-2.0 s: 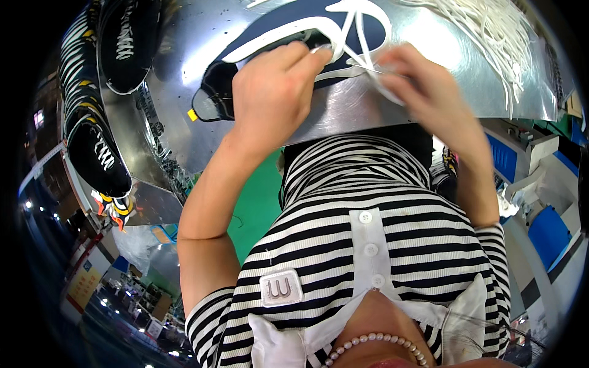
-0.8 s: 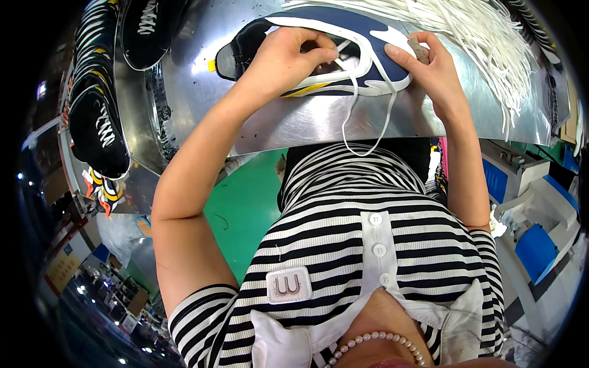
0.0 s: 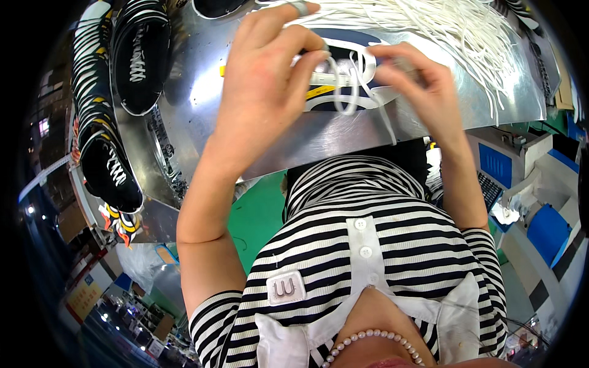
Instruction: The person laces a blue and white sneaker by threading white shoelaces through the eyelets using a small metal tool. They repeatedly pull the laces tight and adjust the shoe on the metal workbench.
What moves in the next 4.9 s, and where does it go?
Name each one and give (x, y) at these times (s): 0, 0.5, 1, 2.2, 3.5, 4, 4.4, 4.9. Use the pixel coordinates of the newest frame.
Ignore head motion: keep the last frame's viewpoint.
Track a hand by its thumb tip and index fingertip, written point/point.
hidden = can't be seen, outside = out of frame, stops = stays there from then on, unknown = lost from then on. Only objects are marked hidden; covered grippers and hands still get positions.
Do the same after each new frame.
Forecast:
blue and white sneaker upper: (324, 72) (310, 80) (317, 80) (327, 80) (328, 81) (329, 85) (321, 84) (325, 92)
white shoelace: (350, 85) (362, 89) (361, 97) (351, 87) (364, 99) (368, 109) (358, 99) (362, 95)
small metal lacing tool with wrapped handle: (403, 64) (370, 58) (374, 71) (374, 92) (388, 89) (368, 64) (352, 47) (362, 80)
left hand: (316, 55)/(316, 45) (328, 46)/(331, 69) (338, 71)/(329, 68) (341, 77)/(343, 88) (343, 79)/(338, 79) (339, 89)/(342, 89) (344, 81)/(337, 70) (285, 119)/(280, 107)
right hand: (383, 66)/(376, 53) (349, 64)/(355, 47) (363, 73)/(368, 60) (354, 99)/(364, 90) (371, 83)/(378, 84) (362, 70)/(367, 71) (355, 48)/(352, 42) (362, 37)/(360, 34)

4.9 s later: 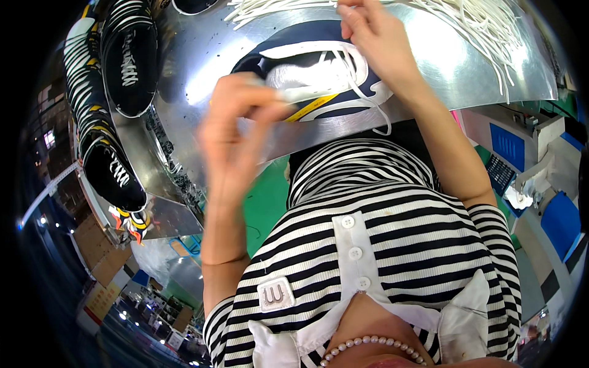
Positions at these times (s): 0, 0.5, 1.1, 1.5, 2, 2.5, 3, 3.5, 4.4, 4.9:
blue and white sneaker upper: (311, 74) (310, 71) (307, 71) (304, 80) (299, 91) (302, 90) (304, 85) (306, 71) (290, 41) (313, 56)
white shoelace: (348, 72) (347, 73) (337, 73) (342, 102) (338, 86) (340, 91) (331, 85) (340, 70) (340, 46) (345, 45)
small metal lacing tool with wrapped handle: (350, 57) (363, 96) (348, 85) (339, 79) (336, 42) (348, 75) (330, 65) (399, 78) (373, 132) (379, 28)
left hand: (264, 107)/(256, 96) (327, 92)/(306, 80) (332, 98)/(320, 77) (337, 113)/(322, 103) (331, 92)/(285, 57) (311, 77)/(286, 59) (305, 80)/(286, 56) (305, 87)/(271, 57) (313, 72)/(303, 51) (334, 77)/(322, 62)
right hand: (345, 11)/(344, 8) (361, 100)/(364, 90) (347, 92)/(356, 82) (336, 87)/(329, 76) (313, 60)/(310, 57) (342, 75)/(345, 70) (338, 73)/(341, 61) (363, 87)/(382, 76) (352, 130)/(351, 125) (358, 31)/(353, 20)

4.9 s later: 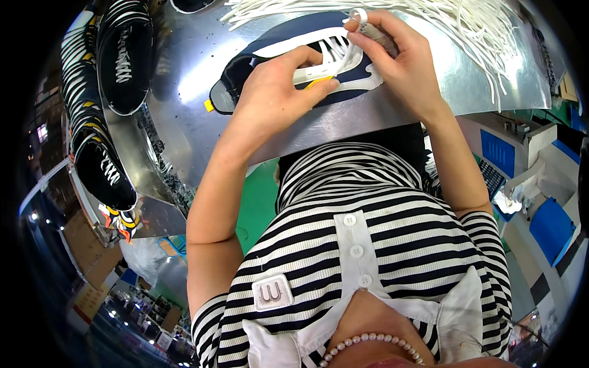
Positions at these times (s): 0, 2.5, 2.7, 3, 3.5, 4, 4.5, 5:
blue and white sneaker upper: (308, 61) (305, 82) (305, 83) (293, 86) (289, 86) (290, 83) (296, 84) (295, 82)
white shoelace: (341, 52) hidden (351, 75) (323, 77) (327, 80) (321, 86) (322, 79) (313, 77)
small metal lacing tool with wrapped handle: (375, 36) hidden hidden (347, 46) (348, 63) (349, 60) (351, 57) (331, 69)
left hand: (328, 83)/(317, 67) (328, 106)/(321, 98) (331, 109)/(326, 84) (306, 73)/(283, 47) (313, 75)/(292, 59) (303, 81)/(295, 60) (303, 73)/(283, 48) (303, 73)/(294, 54)

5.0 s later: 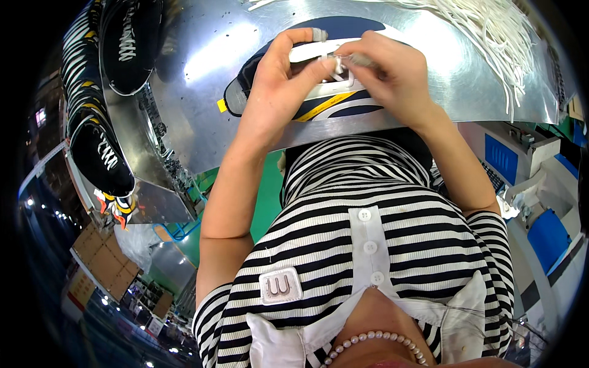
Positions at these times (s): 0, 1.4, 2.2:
blue and white sneaker upper: (320, 70) (312, 60) (311, 56)
white shoelace: (339, 66) (335, 48) (333, 49)
left hand: (331, 62)/(320, 40) (332, 84)/(312, 68) (336, 90)/(331, 75)
right hand: (356, 77)/(342, 63) (338, 65)/(342, 64) (338, 76)/(350, 74)

